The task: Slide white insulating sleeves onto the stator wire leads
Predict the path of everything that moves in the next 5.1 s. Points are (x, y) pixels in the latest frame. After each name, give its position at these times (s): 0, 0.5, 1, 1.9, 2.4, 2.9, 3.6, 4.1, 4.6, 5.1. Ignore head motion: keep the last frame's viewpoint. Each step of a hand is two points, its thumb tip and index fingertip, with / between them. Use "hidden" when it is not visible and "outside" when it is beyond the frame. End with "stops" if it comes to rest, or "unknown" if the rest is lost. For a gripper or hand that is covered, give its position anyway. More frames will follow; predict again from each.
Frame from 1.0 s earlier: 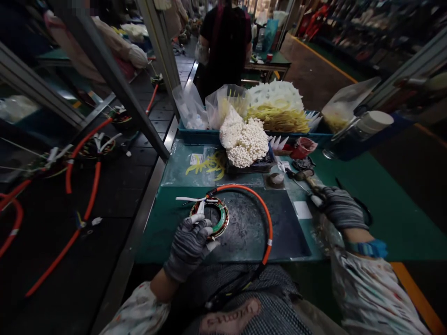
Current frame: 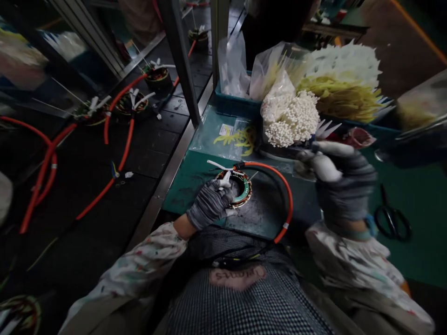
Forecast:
stator with orange cable: (233, 189) (233, 189) (232, 188) (233, 188) (234, 188) (232, 188) (240, 201) (242, 203) (256, 195) (258, 194)
small white squeeze bottle: (312, 168) (312, 168) (312, 168) (312, 168) (312, 168) (314, 166) (255, 222) (264, 216) (273, 211) (277, 204)
thin white cable tie: hidden (249, 213) hidden hidden (239, 211) (240, 221) (241, 234) (244, 236) (256, 230) (266, 224)
left hand: (236, 209)/(232, 198) (239, 210)/(235, 196) (237, 208)/(236, 199) (237, 208)/(234, 202) (233, 210)/(228, 197) (233, 180)/(230, 167) (235, 206)/(241, 193) (237, 209)/(243, 195) (267, 187)/(269, 179) (273, 177)/(264, 176)
right hand: (305, 158)/(309, 150) (280, 222)/(275, 222) (236, 199)/(235, 190) (238, 215)/(235, 211) (268, 176)/(265, 175) (313, 163)/(317, 167) (248, 228)/(245, 215) unknown

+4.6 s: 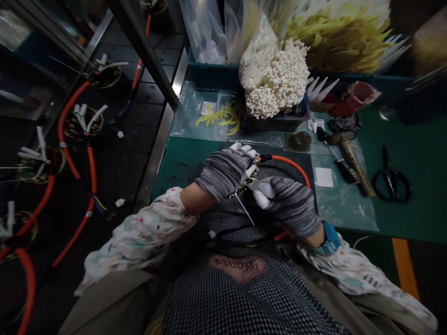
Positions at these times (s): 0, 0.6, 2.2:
small white squeeze bottle: (262, 189) (268, 180) (303, 136)
thin white cable tie: (244, 209) (255, 202) hidden
left hand: (253, 165)/(256, 156) (260, 154)/(252, 153) unknown
right hand: (254, 192)/(255, 187) (260, 180)/(260, 175) unknown

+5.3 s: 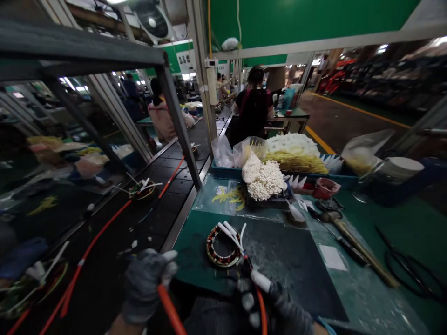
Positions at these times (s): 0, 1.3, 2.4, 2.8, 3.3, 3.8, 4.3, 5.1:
stator with orange cable: (224, 246) (228, 247) (227, 245) (224, 246) (226, 244) (228, 246) (224, 245) (221, 256)
curved yellow insulating strip: hidden hidden hidden hidden (223, 194) (251, 222) (240, 233) hidden
left hand: (170, 262)/(182, 247) (240, 249)/(240, 222) (233, 233)/(236, 226) (227, 198)/(218, 196) (221, 198)/(220, 197) (233, 232)/(245, 227) (221, 244)/(215, 218) (215, 251)/(210, 241)
right hand: (250, 267)/(239, 270) (257, 241)/(251, 231) (254, 226)/(253, 226) (246, 229)/(245, 230) (246, 224)/(244, 228) (251, 220)/(245, 224) (240, 241)/(233, 232) (217, 276)/(214, 268)

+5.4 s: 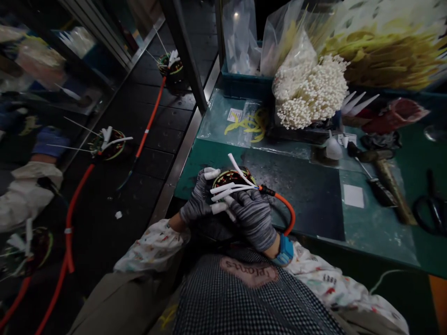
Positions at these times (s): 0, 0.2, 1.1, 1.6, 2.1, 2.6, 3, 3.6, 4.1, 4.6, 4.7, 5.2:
stator with orange cable: (233, 188) (232, 188) (241, 188) (241, 190) (254, 186) (258, 188) (240, 176) stops
left hand: (226, 205)/(216, 174) (223, 205)/(216, 173) (232, 202)/(228, 173) (237, 206)/(228, 174) (253, 201)/(247, 165) (252, 200)/(251, 167) (237, 182)/(230, 150) (245, 191)/(245, 185) (246, 194)/(243, 187) (248, 193)/(242, 187) (248, 193)/(242, 188) (248, 191)/(247, 186)
right hand: (226, 205)/(222, 197) (226, 204)/(221, 196) (244, 196)/(246, 172) (243, 204)/(240, 200) (259, 197)/(253, 194) (257, 198)/(255, 183) (248, 182)/(240, 181) (315, 124)/(329, 120) (341, 138)/(356, 138) (294, 215)/(290, 214) (295, 219)/(282, 224) (245, 183)/(243, 180)

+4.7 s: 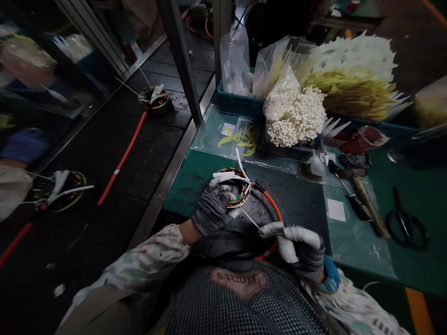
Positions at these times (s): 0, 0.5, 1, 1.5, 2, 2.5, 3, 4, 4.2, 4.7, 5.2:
thin white cable tie: (251, 219) hidden hidden hidden hidden hidden (253, 172) stops
thin white cable tie: hidden hidden hidden hidden hidden hidden hidden hidden (242, 182) (246, 200) hidden
left hand: (240, 206)/(234, 201) (240, 205)/(239, 199) (241, 205)/(239, 200) (240, 205)/(238, 201) (241, 205)/(240, 200) (224, 208)/(225, 201) (239, 205)/(237, 199) (243, 205)/(238, 199) stops
right hand: (286, 235)/(274, 240) (238, 197)/(235, 193) (239, 195)/(236, 194) (239, 206)/(235, 205) (233, 191)/(232, 193) (234, 183)/(224, 173) (275, 147)/(279, 145) unknown

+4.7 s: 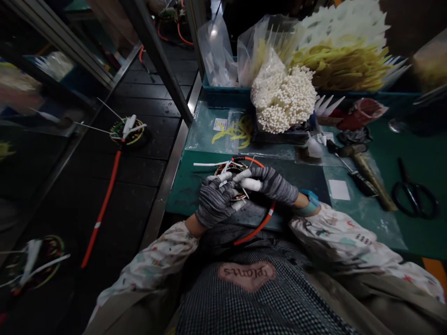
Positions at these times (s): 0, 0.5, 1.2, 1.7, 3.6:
stator with orange cable: (233, 182) (233, 182) (233, 178) (233, 181) (259, 181)
small white squeeze bottle: (314, 148) (314, 148) (314, 148) (315, 145) (285, 190)
thin white cable tie: (251, 164) (251, 164) (249, 151) hidden hidden
thin white cable tie: (245, 193) hidden hidden hidden (268, 214)
left hand: (242, 199)/(238, 193) (243, 198)/(239, 190) (239, 196)/(240, 193) (225, 175)/(222, 167) (275, 168)/(269, 163)
right hand: (239, 183)/(234, 183) (243, 194)/(238, 191) (238, 172)/(233, 176) (309, 145)/(315, 143) (278, 193)/(276, 190)

